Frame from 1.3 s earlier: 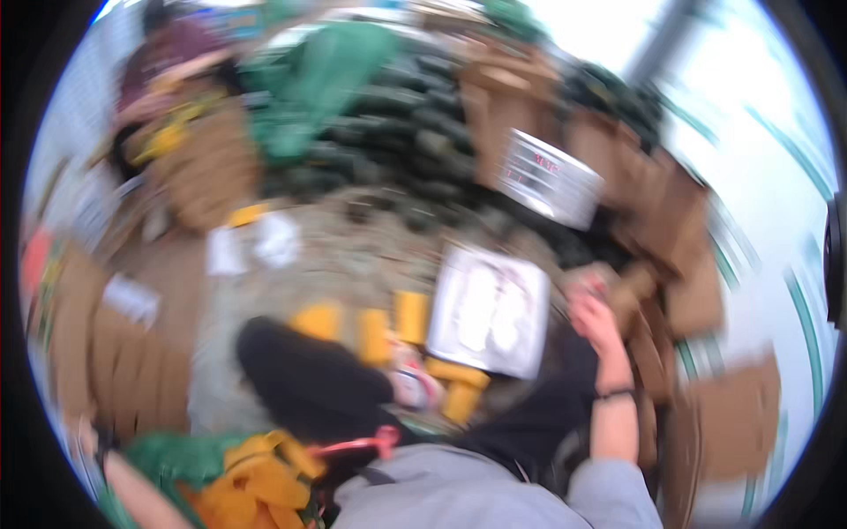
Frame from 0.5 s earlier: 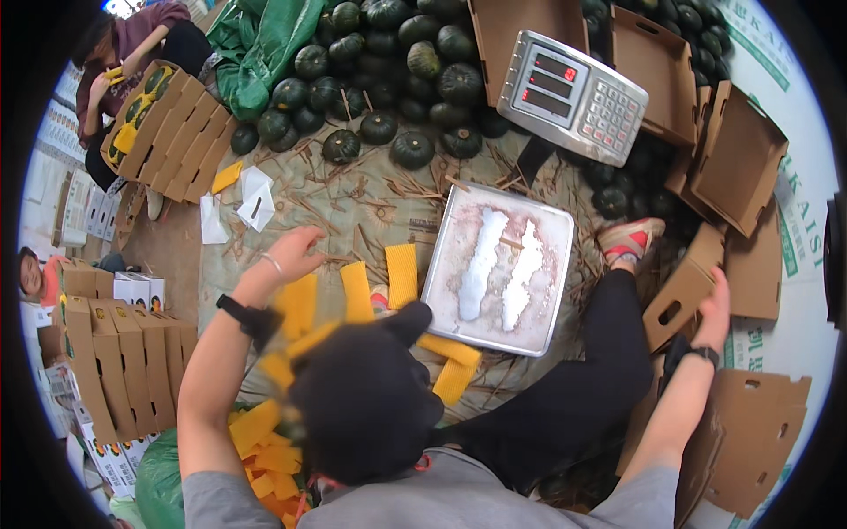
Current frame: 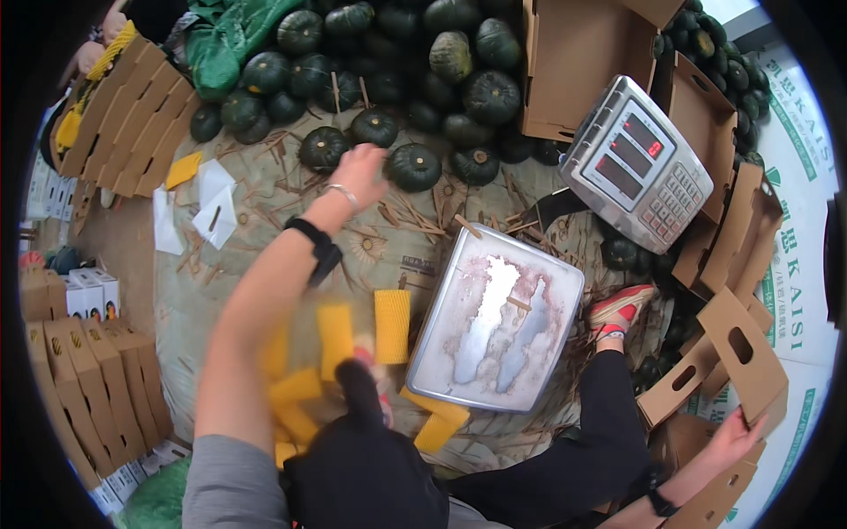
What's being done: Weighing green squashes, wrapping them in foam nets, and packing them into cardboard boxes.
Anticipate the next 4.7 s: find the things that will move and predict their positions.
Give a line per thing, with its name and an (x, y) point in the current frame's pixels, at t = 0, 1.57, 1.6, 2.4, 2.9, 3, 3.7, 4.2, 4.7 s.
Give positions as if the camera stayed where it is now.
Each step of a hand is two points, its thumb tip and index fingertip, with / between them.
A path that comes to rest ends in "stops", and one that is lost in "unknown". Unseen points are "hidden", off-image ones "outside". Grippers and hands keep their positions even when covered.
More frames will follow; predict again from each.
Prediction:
open cardboard box: (741, 364) (507, 321) stops
mottled green squash: (375, 130) (483, 262) (511, 311) (444, 327) (455, 316) stops
striped green squash: (324, 149) (324, 149) (324, 149) (342, 220) (379, 292) (433, 315) (564, 432) (545, 523) hidden
dark green squash: hidden hidden hidden hidden hidden hidden (303, 104) (347, 232) (459, 372)
left hand: (382, 182)/(385, 150) (431, 222)/(443, 164) (427, 219)/(439, 164) (297, 194)/(364, 188) (349, 237)/(368, 243) (333, 216)/(338, 213) (295, 102)/(301, 80) (362, 221)/(367, 217) (477, 365)/(487, 334)
right hand: (760, 410)/(761, 394) (514, 308)/(541, 277) (516, 314)/(539, 282) (420, 326)/(441, 284) (374, 324)/(407, 249) (436, 341)/(453, 278) (603, 429)/(575, 402) outside/(550, 516) (489, 402)/(518, 353)

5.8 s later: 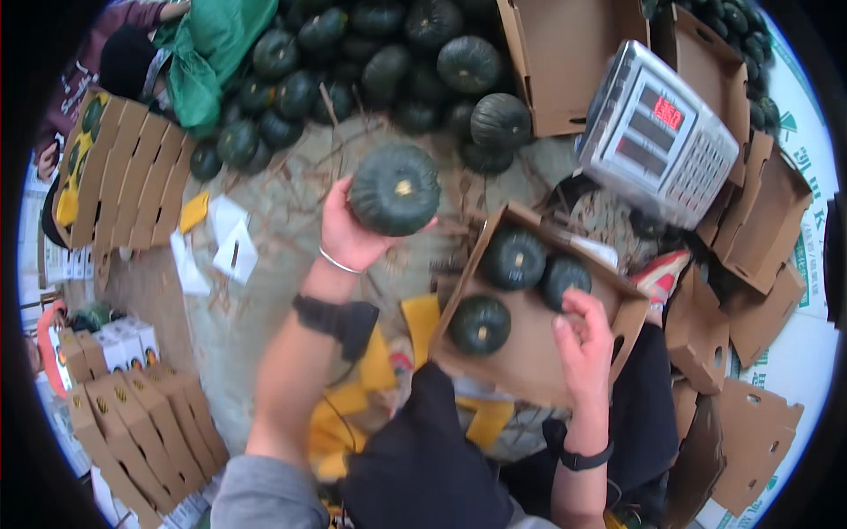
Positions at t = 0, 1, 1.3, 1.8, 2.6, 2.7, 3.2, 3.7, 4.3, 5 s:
mottled green squash: (479, 325) (521, 356) (524, 349) stops
large dark green squash: (394, 189) (509, 259) stops
green squash with yellow patch: hidden (511, 192) (445, 182) (600, 332) (603, 310) stops
dark green squash: hidden (316, 208) (316, 208) (309, 202) (574, 368) stops
yellow foam net: hidden hidden hidden hidden (348, 352) (345, 362) (166, 450) (493, 487) (499, 475) (521, 376)
left hand: (354, 163)/(403, 153) (525, 180)/(490, 162) (425, 185)/(444, 160) (320, 214)/(307, 175) (362, 309)/(367, 293) (356, 317)/(360, 300) (109, 420)/(84, 391) (471, 468)/(477, 448) (454, 452)/(473, 431) (488, 345)/(494, 342)
right hand: (560, 320)/(568, 295) (532, 376)/(550, 343) (556, 347)/(542, 319) (600, 335)/(621, 304) (577, 352)/(588, 334) (584, 354)/(593, 339) (556, 469)/(563, 440) (511, 466)/(520, 450) (514, 459)/(534, 454) (545, 340)/(555, 331)

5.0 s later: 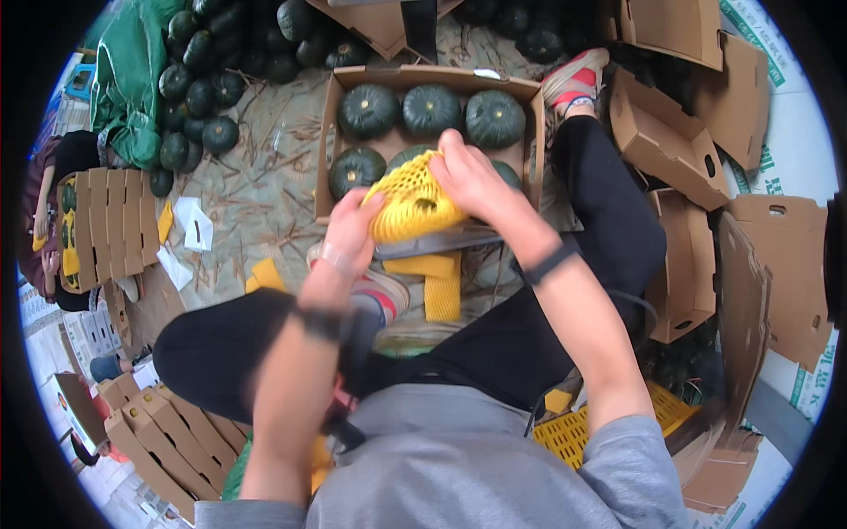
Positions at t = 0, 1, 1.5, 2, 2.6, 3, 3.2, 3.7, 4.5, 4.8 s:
dark green squash: (357, 173) (357, 173) (357, 173) (357, 173) (357, 173) (357, 173) (357, 173) (357, 173) (375, 301) (351, 289)
mottled green squash: (413, 167) (398, 298) (425, 176) stops
yellow foam net: (413, 200) (397, 300) (415, 176) (432, 175) stops
yellow foam net: (341, 226) (341, 226) (341, 226) (314, 214) (387, 318) (361, 310) (329, 374) (332, 218) (360, 311) (333, 293)
left hand: (379, 187)/(389, 185) (378, 317)/(350, 250) (315, 207)/(302, 189) (322, 212)/(319, 206) (349, 281)/(371, 273) (343, 290)/(334, 237) (259, 301)/(321, 246) (286, 228)/(302, 218) (345, 329)/(336, 255) (370, 321)/(304, 246)
right hand: (432, 159)/(446, 150) (421, 341)/(414, 240) (415, 215)/(407, 153) (449, 232)/(456, 185) (401, 285)/(395, 262) (400, 304)/(411, 272) (399, 375)/(375, 344) (354, 175)/(371, 164) (400, 343)/(383, 237) (357, 332)/(311, 275)

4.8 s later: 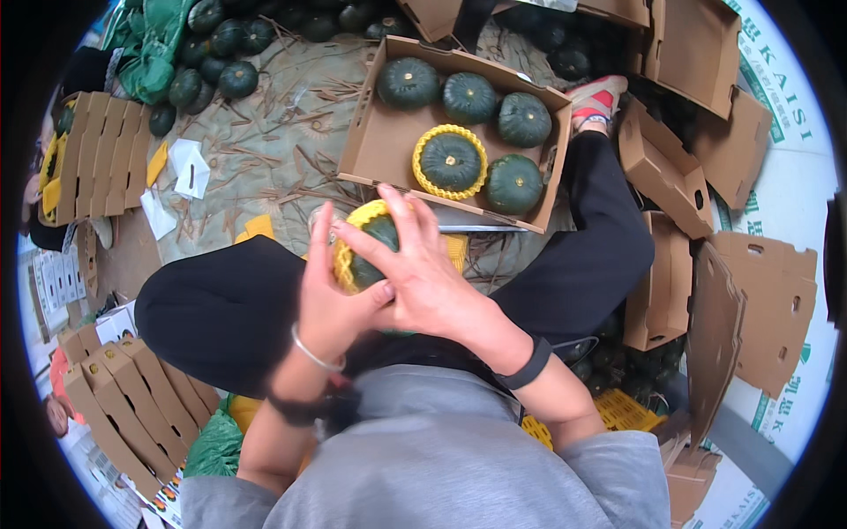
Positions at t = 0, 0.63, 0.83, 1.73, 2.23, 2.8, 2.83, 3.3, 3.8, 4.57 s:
dark green squash: (375, 251) (383, 143) (394, 144) (401, 149) stops
dark green squash: (512, 184) (512, 184) (512, 184) (512, 184) (512, 184) (512, 184) (512, 184) (464, 269) (439, 256) (534, 178)
yellow foam net: (367, 247) (385, 139) (397, 141) (402, 149) stops
yellow foam net: (455, 254) (455, 254) (457, 282) (523, 303) (541, 284) (537, 194) (539, 193) (514, 252) (476, 253) (541, 176)
left hand: (399, 281)/(331, 201) (471, 256)/(468, 246) (463, 255)/(465, 242) (411, 246)/(420, 246) (450, 254)/(440, 198) (487, 181)/(495, 182) (475, 183)/(484, 183) (412, 191)/(460, 201) (423, 270)/(417, 211) (471, 182)/(485, 146)
right hand: (372, 297)/(343, 228) (363, 167)/(363, 125) (367, 163)/(375, 118) (473, 287)/(465, 249) (482, 280)/(490, 247) (529, 163)/(539, 156) (533, 163)/(546, 157) (516, 204)/(505, 221) (471, 301)/(481, 208) (499, 198)/(505, 152)

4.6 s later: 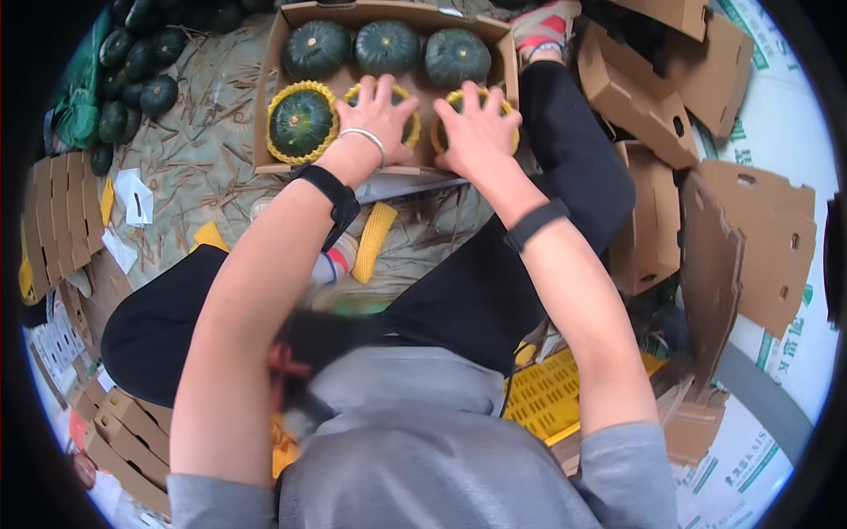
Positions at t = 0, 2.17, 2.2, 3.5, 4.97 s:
large dark green squash: (318, 50) (318, 50) (318, 50) (257, 225) (298, 74)
dark green squash: (474, 122) (450, 134) stops
yellow foam net: (474, 119) (440, 136) stops
yellow foam net: (375, 241) (311, 74) (312, 77) (251, 225) (299, 74)
yellow foam net: (209, 237) (209, 237) (209, 237) (209, 237) (227, 236)
left hand: (403, 139)/(413, 97) (298, 75)/(301, 83) (300, 75)/(302, 81) (262, 261)/(239, 182) (245, 220)/(234, 225)
right hand: (436, 151)/(435, 99) (313, 35)/(321, 39) (317, 37)/(326, 37) (322, 266)/(328, 138) (337, 156)/(343, 110)

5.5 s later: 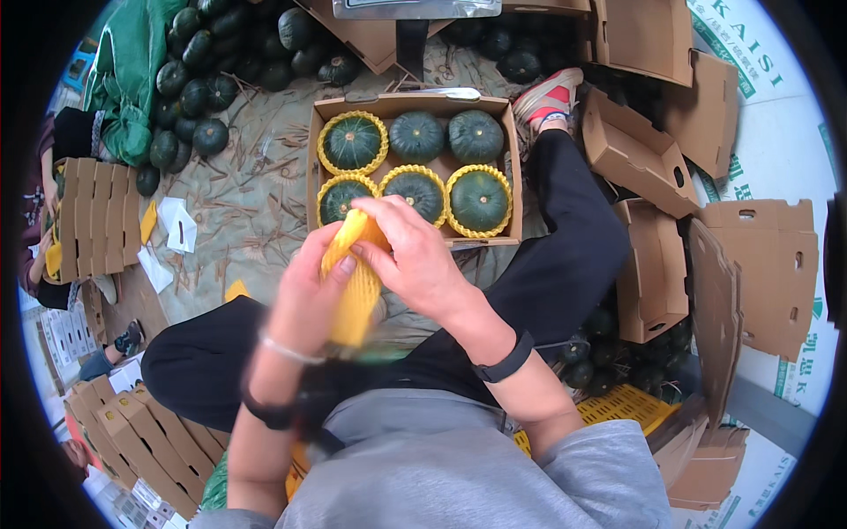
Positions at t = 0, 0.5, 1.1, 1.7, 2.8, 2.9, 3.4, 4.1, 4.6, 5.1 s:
dark green squash: (416, 136) (416, 136) (416, 136) (388, 203) (376, 307) (370, 302) (368, 264) (421, 134) (414, 137) (425, 140)
yellow foam net: (355, 278) (380, 315) (423, 185) (397, 239) (366, 285) (366, 295) (362, 264) (419, 131) (415, 136) (425, 140)
yellow foam net: hidden hidden hidden hidden (288, 300) (288, 300) (288, 300) (263, 309) (254, 313) (316, 295)
left hand: (349, 251)/(348, 229) (384, 284)/(371, 229) (400, 187)/(406, 188) (358, 222)/(360, 214) (323, 257)/(378, 251) (344, 277)/(390, 275) (363, 285)/(329, 232) (379, 165)/(384, 120) (275, 288)/(270, 281) (322, 276)/(322, 259)
right hand: (364, 247)/(363, 204) (396, 292)/(388, 260) (450, 133)/(443, 140) (411, 219)/(415, 212) (408, 230)/(399, 245) (394, 247)/(405, 212) (387, 312)/(399, 211) (410, 160)/(399, 117) (374, 171)/(379, 130) (366, 280)/(379, 220)

